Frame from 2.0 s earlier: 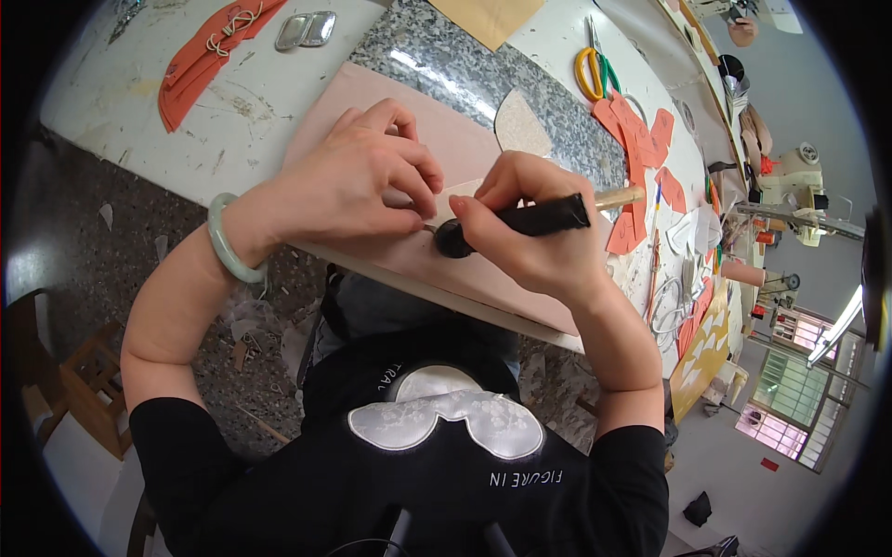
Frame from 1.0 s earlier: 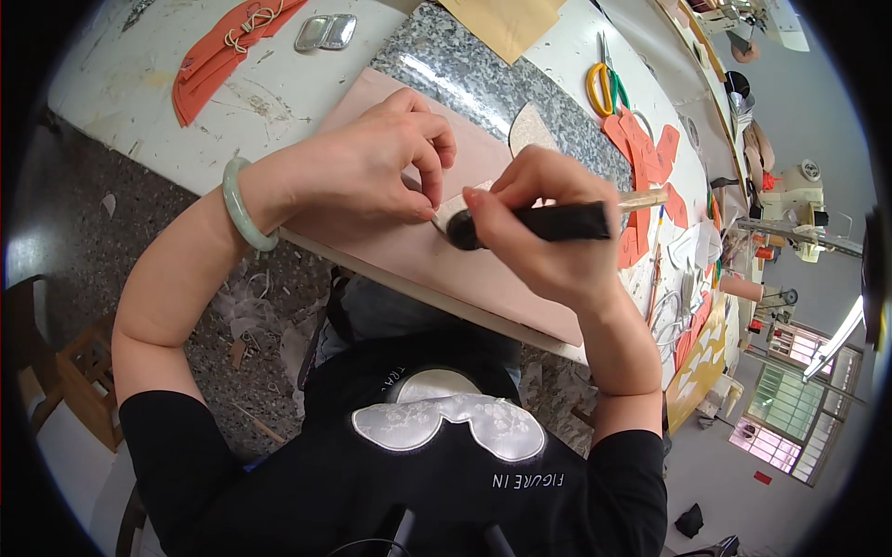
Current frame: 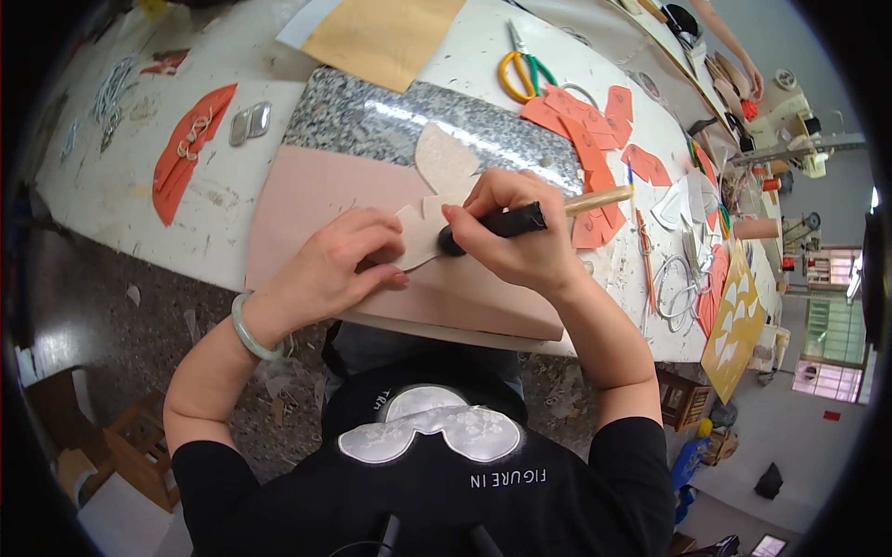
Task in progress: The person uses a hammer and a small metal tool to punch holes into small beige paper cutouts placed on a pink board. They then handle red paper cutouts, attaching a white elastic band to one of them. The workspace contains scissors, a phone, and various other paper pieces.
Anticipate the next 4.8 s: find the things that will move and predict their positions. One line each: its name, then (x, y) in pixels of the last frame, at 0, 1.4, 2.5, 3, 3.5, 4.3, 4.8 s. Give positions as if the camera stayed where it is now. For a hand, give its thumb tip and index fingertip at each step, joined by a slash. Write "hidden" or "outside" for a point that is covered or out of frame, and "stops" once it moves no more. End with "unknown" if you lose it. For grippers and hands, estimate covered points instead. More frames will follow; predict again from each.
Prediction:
hammer with wooden handle: (513, 221) (661, 267) (611, 265) (657, 262) (569, 307) (559, 300) (545, 288)
beige notched cutout: (424, 230) (527, 245) hidden hidden hidden hidden hidden
beige notched cutout: (446, 160) (446, 160) (448, 169) (436, 242) (442, 231) stops
left hand: (398, 280)/(397, 250) (463, 225)/(472, 205) (475, 230)/(505, 206) (467, 320)/(474, 300) (464, 306)/(470, 297) (455, 308)/(454, 301) (444, 304)/(444, 296)
right hand: (457, 211)/(483, 223) (554, 255)/(538, 212) (610, 279)/(617, 257) (633, 275)/(664, 225) (517, 308)/(535, 310) (503, 294)/(524, 301) (482, 290)/(503, 295)

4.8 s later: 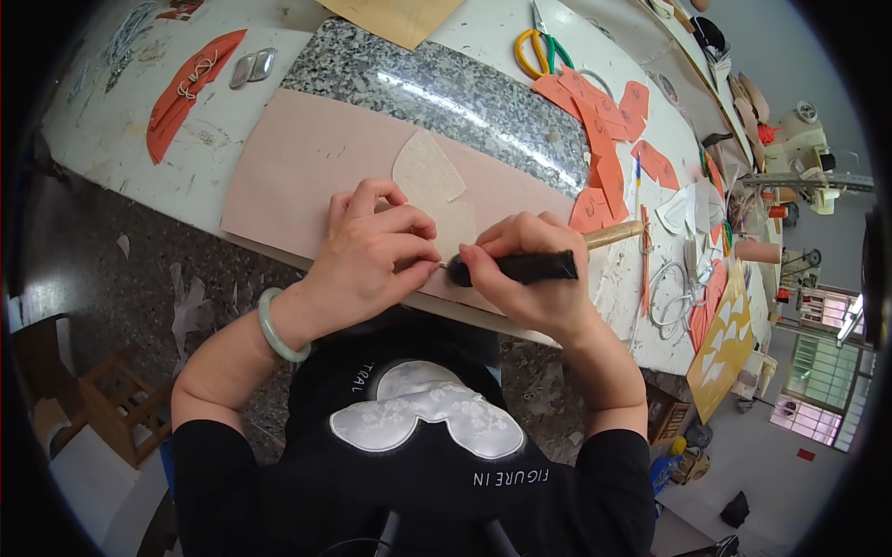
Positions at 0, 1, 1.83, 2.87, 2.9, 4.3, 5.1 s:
hammer with wooden handle: (537, 265) (540, 249) (576, 236) (523, 236) (520, 242) (470, 211) (478, 201)
beige notched cutout: (438, 195) (431, 182) (450, 205) (428, 214) (426, 212) (397, 200) (388, 194)
left hand: (426, 269)/(427, 260) (420, 254)/(419, 243) (433, 249)/(432, 240) (403, 255)/(403, 247) (402, 254)/(402, 246) (374, 248)/(371, 239) (358, 233)/(354, 225)
right hand: (468, 256)/(489, 263) (457, 236)/(477, 242) (507, 211)/(531, 224) (452, 230)/(472, 241) (452, 231)/(471, 241) (396, 222)/(416, 228) (380, 203)/(407, 206)

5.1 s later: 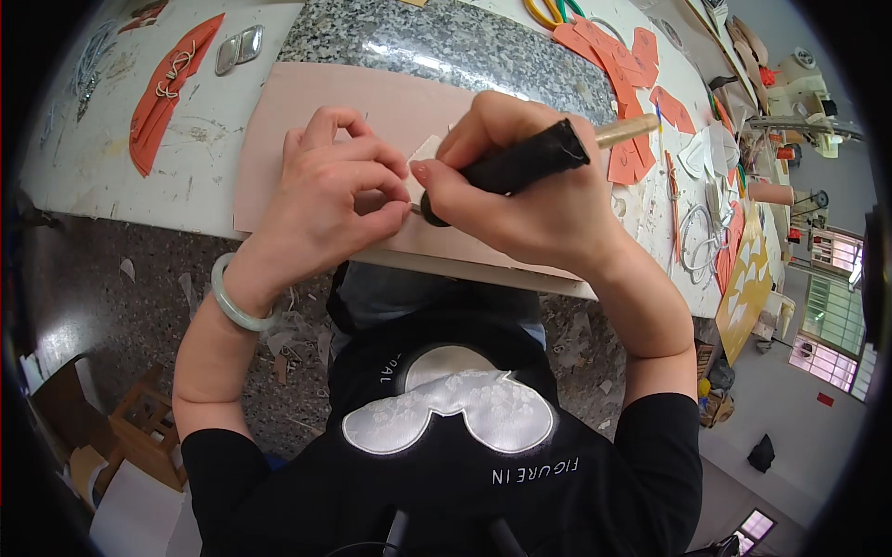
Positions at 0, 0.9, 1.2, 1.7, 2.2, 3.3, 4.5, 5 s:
hammer with wooden handle: (527, 160) (508, 146) (482, 159) (571, 190) (668, 236) (664, 222) stops
beige notched cutout: (424, 162) (398, 174) (384, 165) (455, 154) (488, 149) hidden hidden hidden
stack of red cutouts: (602, 56) (602, 56) (602, 56) (602, 56) (602, 56) (609, 68) (592, 58) (514, 106)
red notched cutout: (673, 110) (673, 110) (673, 110) (673, 110) (673, 110) (673, 110) (673, 110) (666, 82)
left hand: (393, 208)/(387, 200) (376, 191)/(371, 184) (358, 178)/(365, 169) (392, 173)/(419, 134) (427, 129)/(454, 115) (589, 89)/(571, 35) (523, 63)/(564, 32) (475, 121)/(478, 78)
right hand: (424, 172)/(455, 172) (402, 163)/(429, 163) (390, 167)/(419, 167) (464, 180)/(489, 186) (659, 188)/(674, 190) (608, 107)/(616, 82) (643, 86)/(640, 56) (636, 71)/(632, 42)

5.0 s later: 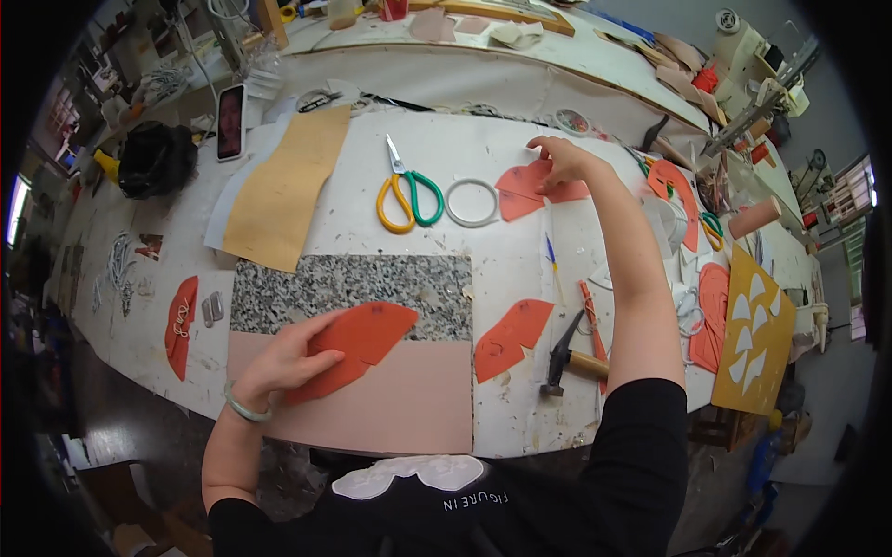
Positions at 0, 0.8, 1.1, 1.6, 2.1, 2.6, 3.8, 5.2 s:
stack of red cutouts: (355, 344) (354, 332) (366, 346) (352, 377) (346, 382) (357, 380) (372, 394) (288, 294)
red notched cutout: (521, 189) (514, 340) hidden hidden hidden hidden hidden hidden
left hand: (342, 356)/(347, 313) (339, 344)/(338, 301) (354, 331)/(363, 295) (354, 385)/(345, 351) (341, 392)/(332, 363) (342, 392)/(335, 376) (342, 399)/(348, 390) (292, 320)/(290, 290)
right hand: (543, 189)/(534, 155) (554, 327)/(551, 303) (418, 325)/(411, 309) (389, 372)/(370, 320) (385, 374)/(376, 334) (470, 307)/(451, 294) (597, 286)/(598, 280) (514, 85)/(519, 88)

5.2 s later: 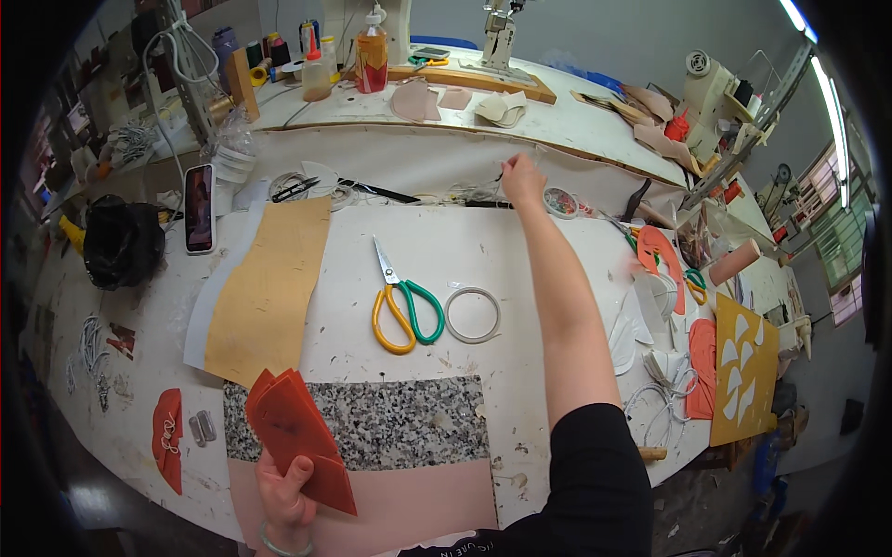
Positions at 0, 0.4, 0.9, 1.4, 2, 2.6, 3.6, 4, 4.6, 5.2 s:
stack of red cutouts: (297, 434) (324, 447) (329, 458) (345, 465) (371, 543) (376, 508) (194, 483) (119, 416) (127, 445) (127, 445)
stack of red cutouts: (167, 440) (167, 440) (167, 440) (167, 440) (167, 440) (167, 440) (167, 440) (167, 440) (171, 443) (333, 486)
tied bundle of red strips: (170, 434) (170, 434) (170, 434) (170, 434) (170, 434) (170, 434) (170, 434) (170, 434) (164, 430) (395, 455)
white elastic band: (499, 181) (529, 199) (515, 272) (522, 271) (464, 455) (388, 500) (205, 455) (168, 452) (126, 445) (126, 445)
white elastic band: hidden (529, 230) (506, 303) (514, 350) stops
left hand: (304, 458)/(292, 419) (330, 445)/(320, 409) (328, 439)/(328, 407) (348, 447)/(347, 418) (372, 515)/(388, 481) (379, 468)/(380, 448) (204, 459)/(198, 423) (150, 413)/(130, 396) (180, 437)/(154, 420) (346, 494)/(332, 442)
right hand: (502, 165)/(507, 168) (529, 168)/(527, 160) (528, 254)/(520, 240) (511, 262)/(519, 258) (466, 479)/(441, 471) outside (419, 527)/(426, 529) (411, 517)/(418, 514) (406, 524)/(407, 516) (428, 454)/(423, 446)

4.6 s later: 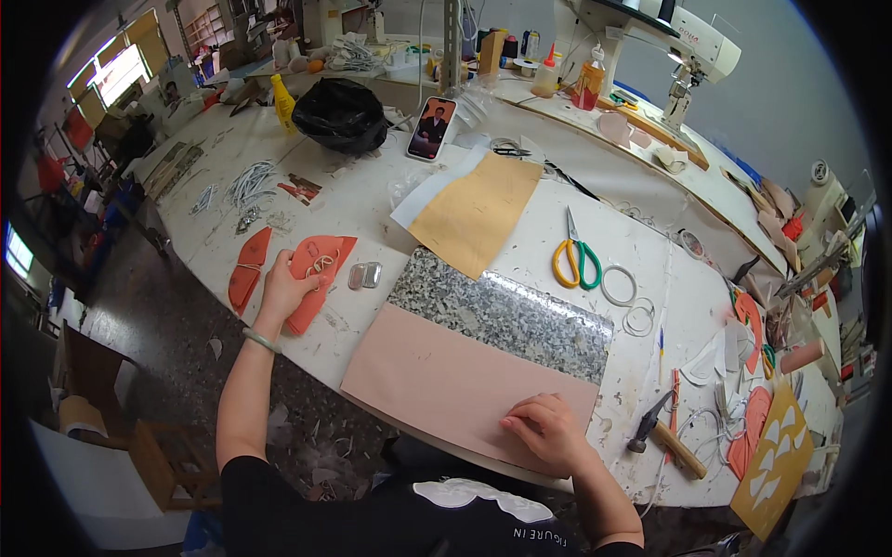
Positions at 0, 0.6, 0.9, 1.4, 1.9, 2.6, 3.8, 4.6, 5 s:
stack of red cutouts: (315, 278) (485, 351) (391, 290) (309, 279) (313, 281) (326, 279) (483, 409) (553, 343) (554, 358)
tied bundle of red strips: (319, 265) (550, 343) (585, 346) (545, 362) (544, 367) (566, 368) stops
white elastic band: (638, 317) (638, 317) (638, 317) (638, 317) (638, 317) (638, 317) (638, 317) (586, 381) (548, 420)
left hand: (325, 280)/(304, 258) (488, 364)/(493, 324) (394, 297)/(389, 267) (317, 289)/(301, 271) (320, 297)/(292, 265) (333, 312)/(292, 275) (467, 406)/(486, 394) (520, 355)/(536, 323) (525, 357)/(537, 337)
right hand: (509, 422)/(513, 416) (564, 360)/(567, 349) (598, 371)/(602, 359) (557, 381)/(562, 367) (555, 385)/(562, 371) (350, 262)/(355, 236) (498, 411)/(503, 397) (596, 341)/(602, 330) (563, 432)/(543, 418)

